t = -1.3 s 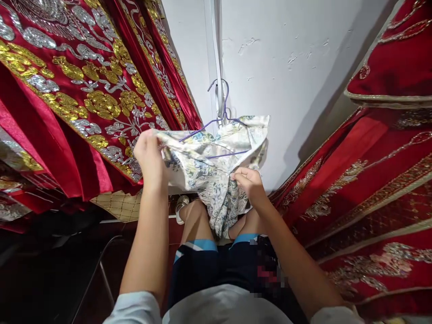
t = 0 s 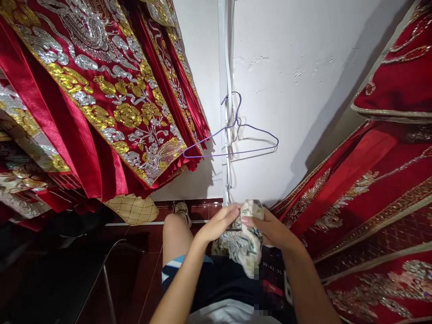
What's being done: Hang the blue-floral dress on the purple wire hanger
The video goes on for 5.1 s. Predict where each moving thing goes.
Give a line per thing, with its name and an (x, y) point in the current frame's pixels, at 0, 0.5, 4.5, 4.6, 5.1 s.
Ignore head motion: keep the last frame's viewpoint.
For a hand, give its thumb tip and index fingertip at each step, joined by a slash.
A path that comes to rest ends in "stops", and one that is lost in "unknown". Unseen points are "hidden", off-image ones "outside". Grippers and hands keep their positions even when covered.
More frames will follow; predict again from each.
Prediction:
blue-floral dress: (242, 239) (226, 202) (219, 193) stops
left hand: (243, 212)/(247, 219) (196, 195)/(193, 196) (198, 213)/(209, 204) (217, 220)/(217, 209) (208, 215)/(194, 202)
right hand: (245, 217)/(247, 215) (241, 157)/(237, 150) (243, 209)/(241, 211) (237, 209)/(235, 211) (237, 208)/(240, 220)

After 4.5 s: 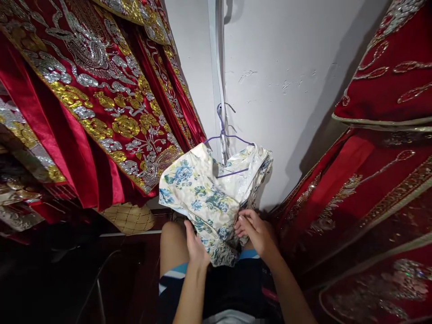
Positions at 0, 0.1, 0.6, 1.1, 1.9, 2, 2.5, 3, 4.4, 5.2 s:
blue-floral dress: (215, 200) (213, 198) (215, 198) (225, 190) (224, 191) (228, 186) (220, 191) (230, 185) (236, 251) (216, 202)
left hand: (195, 220)/(205, 211) (213, 227)/(214, 216) (204, 222)/(191, 209) (233, 230)/(231, 223) (235, 228)/(235, 230) (230, 203)/(232, 194) (193, 141)/(196, 147) (181, 190)/(179, 189) (230, 224)/(241, 228) (183, 191)/(185, 196)
right hand: (239, 215)/(238, 217) (233, 215)/(232, 217) (233, 214)/(236, 226) (224, 222)/(227, 232) (230, 154)/(228, 160) (229, 159)/(230, 166) (226, 180)/(229, 186) (233, 204)/(235, 211) (228, 238)/(228, 231) (234, 162)/(244, 171)

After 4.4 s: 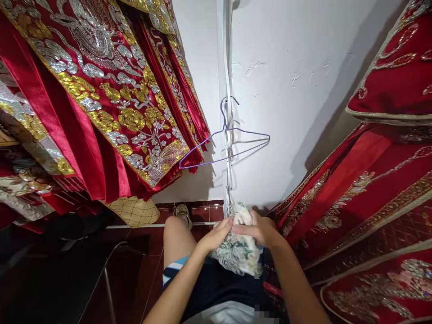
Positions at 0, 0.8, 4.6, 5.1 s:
blue-floral dress: (240, 245) (220, 197) (200, 234) (227, 184)
left hand: (235, 219)/(244, 223) (188, 185)/(190, 190) unknown
right hand: (233, 232)/(232, 226) (239, 157)/(249, 167) (274, 181)/(266, 184) (301, 145)/(291, 149)

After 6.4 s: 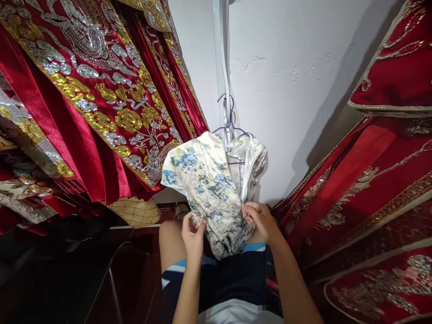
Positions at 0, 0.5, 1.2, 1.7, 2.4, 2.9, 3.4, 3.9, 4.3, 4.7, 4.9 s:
blue-floral dress: (219, 191) (228, 182) (227, 186) (224, 177) (244, 188) (248, 227) (242, 212) (226, 193) (228, 195) (223, 193) (219, 192)
purple wire hanger: (231, 135) (231, 135) (231, 135) (231, 135) (231, 135) (231, 135) (231, 135) (231, 135) (231, 135) (231, 135) (240, 140)
left hand: (206, 218)/(199, 214) (237, 213)/(235, 219) (226, 151)/(225, 140) (179, 136)/(185, 140) (203, 190)/(204, 187) (256, 194)/(258, 199) (215, 222)/(208, 230) (187, 181)/(193, 183) (194, 149)/(188, 159) unknown
right hand: (241, 205)/(247, 219) (235, 192)/(233, 204) (234, 140)/(233, 153) (228, 174)/(230, 184) (250, 203)/(252, 215) (249, 210)/(243, 212) (253, 172)/(256, 172) (243, 159)/(247, 164) (249, 163)/(256, 170) unknown

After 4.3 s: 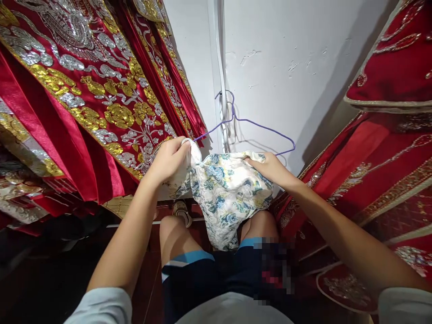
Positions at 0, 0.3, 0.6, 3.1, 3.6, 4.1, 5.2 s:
blue-floral dress: (224, 192) (219, 190) (215, 189) hidden (217, 197) (220, 190) (222, 180)
purple wire hanger: (238, 134) (238, 134) (236, 137) hidden hidden (214, 138) (214, 138)

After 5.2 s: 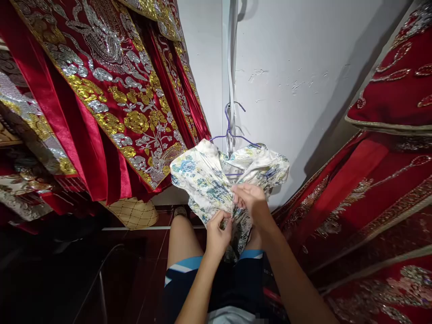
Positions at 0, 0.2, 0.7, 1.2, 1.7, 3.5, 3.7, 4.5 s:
blue-floral dress: (226, 187) (228, 187) (231, 194) (226, 184) (246, 190) (236, 220) (227, 209) (228, 205)
left hand: (231, 218)/(231, 223) (235, 222)/(236, 225) (232, 159)/(234, 158) (169, 167)/(168, 168) (229, 205)/(227, 205) (215, 232)/(203, 237) (194, 208)/(183, 217) (210, 165)/(204, 176)
right hand: (230, 185)/(233, 194) (232, 150)/(232, 157) (233, 158)/(236, 165) (232, 193)/(236, 200) (251, 206)/(255, 216) (250, 186)/(251, 181) (244, 169)/(238, 156) (246, 174)/(246, 178)

